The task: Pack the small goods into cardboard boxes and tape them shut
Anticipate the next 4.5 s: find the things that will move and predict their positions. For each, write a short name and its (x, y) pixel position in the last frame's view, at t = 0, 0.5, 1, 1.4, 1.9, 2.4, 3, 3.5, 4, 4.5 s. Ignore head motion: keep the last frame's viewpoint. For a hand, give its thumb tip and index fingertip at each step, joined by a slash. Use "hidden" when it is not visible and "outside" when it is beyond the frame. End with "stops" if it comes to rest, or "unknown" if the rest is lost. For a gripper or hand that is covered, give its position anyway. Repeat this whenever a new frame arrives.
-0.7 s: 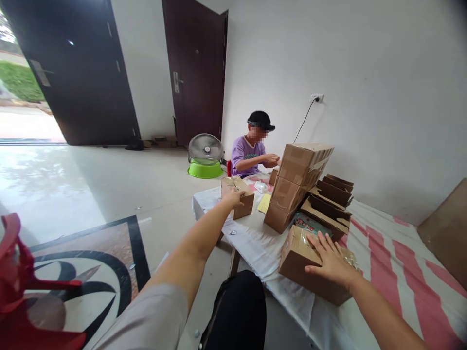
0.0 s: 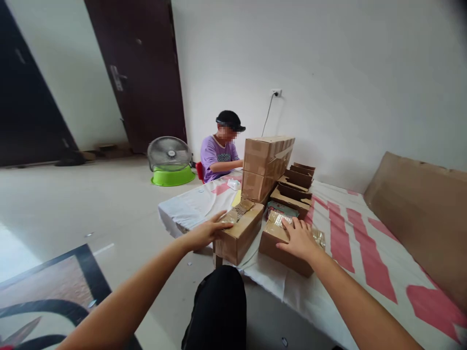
small taped cardboard box: (290, 244) (308, 272) (313, 271) (317, 271) (315, 273) (315, 271) (315, 272) (315, 270) (311, 269) (315, 275)
green utility knife: hidden hidden (390, 319) (350, 242) (324, 254) (409, 292) outside stops
left hand: (217, 237)/(233, 225) (300, 251)/(303, 241) (293, 249)/(294, 239) (292, 249)/(289, 233) (291, 250)/(289, 235) (291, 249)/(286, 234) (291, 251)/(291, 244) (293, 256)/(290, 258) (293, 258)/(296, 241) (291, 257)/(292, 238)
right hand: (279, 247)/(283, 221) (304, 280)/(303, 243) (398, 329)/(384, 310) (352, 249)/(340, 237) (326, 255)/(316, 254) (419, 297)/(400, 288) (384, 291)/(377, 283) (337, 296)/(336, 300) (325, 269)/(319, 259) (319, 250)/(310, 235)

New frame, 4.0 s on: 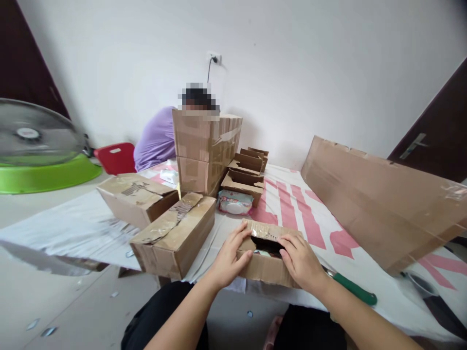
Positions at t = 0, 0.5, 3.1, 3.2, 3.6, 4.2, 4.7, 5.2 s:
small taped cardboard box: (269, 253) (273, 258) (277, 250) (277, 251) (280, 256) (252, 235) (257, 238) (257, 238)
white and yellow soft packet: hidden hidden hidden hidden (270, 246) (299, 195) (297, 186) (284, 178)
left hand: (251, 252)/(253, 232) (249, 252)/(248, 231) (260, 284)/(258, 248) (260, 286)/(258, 250) (260, 280)/(258, 249) (222, 256)/(225, 225) (291, 188)/(284, 173) (281, 178)/(274, 170)
right hand: (282, 251)/(276, 242) (275, 233)/(266, 221) unknown

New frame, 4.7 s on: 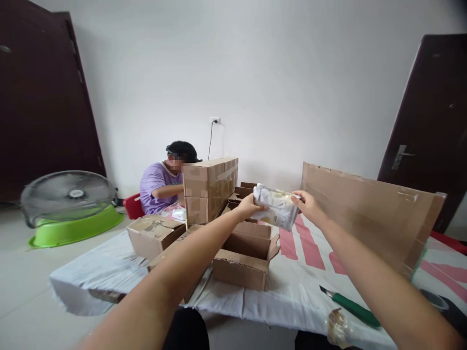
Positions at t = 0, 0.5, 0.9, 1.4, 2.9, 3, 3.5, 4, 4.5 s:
small taped cardboard box: (244, 256) (244, 256) (244, 256) (244, 256) (242, 227) (243, 223) (244, 212) stops
long taped cardboard box: (175, 250) (175, 250) (175, 250) (175, 250) (175, 250) (175, 250) (175, 250) (175, 250) (184, 256)
white and yellow soft packet: (276, 206) (267, 202) (271, 285) (242, 267) (241, 245) (242, 239) (243, 224) stops
left hand: (268, 208)/(263, 198) (262, 201)/(257, 196) (252, 296)/(249, 282) (230, 273)/(219, 259) (237, 256)/(239, 238) (237, 250)/(240, 233) (241, 235)/(241, 220) (243, 274)/(244, 254) (183, 273)/(149, 263)
right hand: (290, 198)/(290, 195) (277, 213)/(288, 198) (277, 298)/(280, 278) (256, 268)/(261, 262) (251, 258)/(259, 248) (252, 259)/(259, 249) (250, 260)/(254, 254) (252, 260)/(252, 257) (250, 261)/(251, 258)

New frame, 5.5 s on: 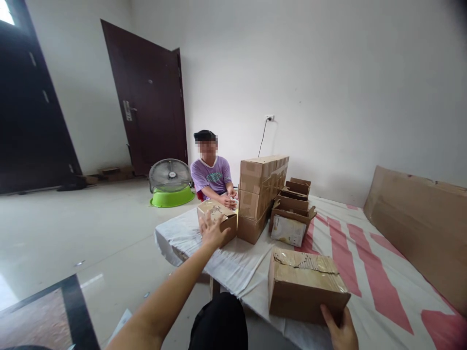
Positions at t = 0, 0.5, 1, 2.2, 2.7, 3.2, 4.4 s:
long taped cardboard box: (306, 286) (306, 287) (305, 285) (318, 290) (315, 298) (310, 295) (308, 297)
taped cardboard box with black markings: (217, 222) (215, 235) (221, 255) (237, 251) stops
green utility knife: hidden hidden hidden outside outside outside (308, 263)
left hand: (228, 229)/(223, 217) (198, 240)/(200, 235) (195, 251)/(198, 248) (293, 264)/(290, 255) (286, 274)/(281, 257) (285, 271)/(279, 255) (281, 268)/(280, 257)
right hand: (324, 304)/(331, 298) (324, 307)/(332, 298) (324, 307)/(331, 298) (359, 318)/(353, 302) unknown

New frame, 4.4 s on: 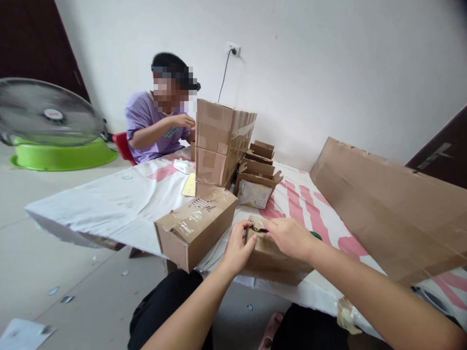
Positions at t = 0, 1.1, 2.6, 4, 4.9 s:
long taped cardboard box: (274, 253) (276, 252) (278, 251) (286, 254) (277, 252)
green utility knife: (292, 233) (317, 238) hidden (360, 297) (360, 297)
left hand: (254, 237)/(252, 225) (253, 235)/(253, 225) (264, 242)/(260, 229) (264, 271)/(270, 269) (237, 232)/(236, 228)
right hand: (269, 233)/(264, 231) (286, 238)/(282, 240) (299, 242)/(292, 237) (354, 318)/(349, 313) (330, 255)/(326, 249)

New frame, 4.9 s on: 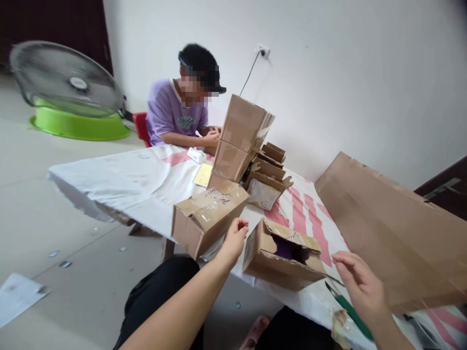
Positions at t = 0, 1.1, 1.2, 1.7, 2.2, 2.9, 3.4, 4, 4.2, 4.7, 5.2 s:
long taped cardboard box: (285, 255) (282, 254) (285, 263) (299, 277) (298, 280) (298, 285) (297, 285) (296, 284) (299, 271) (298, 259) (299, 252)
purple soft packet: (283, 249) (291, 250) (292, 261) (309, 275) (308, 275) (318, 279) (318, 279) (318, 279) (318, 279) (309, 262) (304, 251)
left hand: (247, 229)/(247, 224) (258, 240)/(259, 225) (264, 249)/(261, 224) (267, 264)/(270, 227) (271, 267)/(280, 233) (278, 260)/(280, 240) (277, 260)/(279, 239) (277, 253)/(280, 236) (278, 255)/(279, 224) (283, 269)/(284, 242) (271, 253)/(278, 244)
right hand: (339, 267)/(334, 261) (323, 308)/(329, 278) (338, 313)/(323, 284) (337, 294)/(335, 283) (292, 300)/(285, 282) (303, 276)/(294, 266) (292, 284)/(287, 264) (296, 287)/(288, 288) (297, 276)/(289, 262) unknown

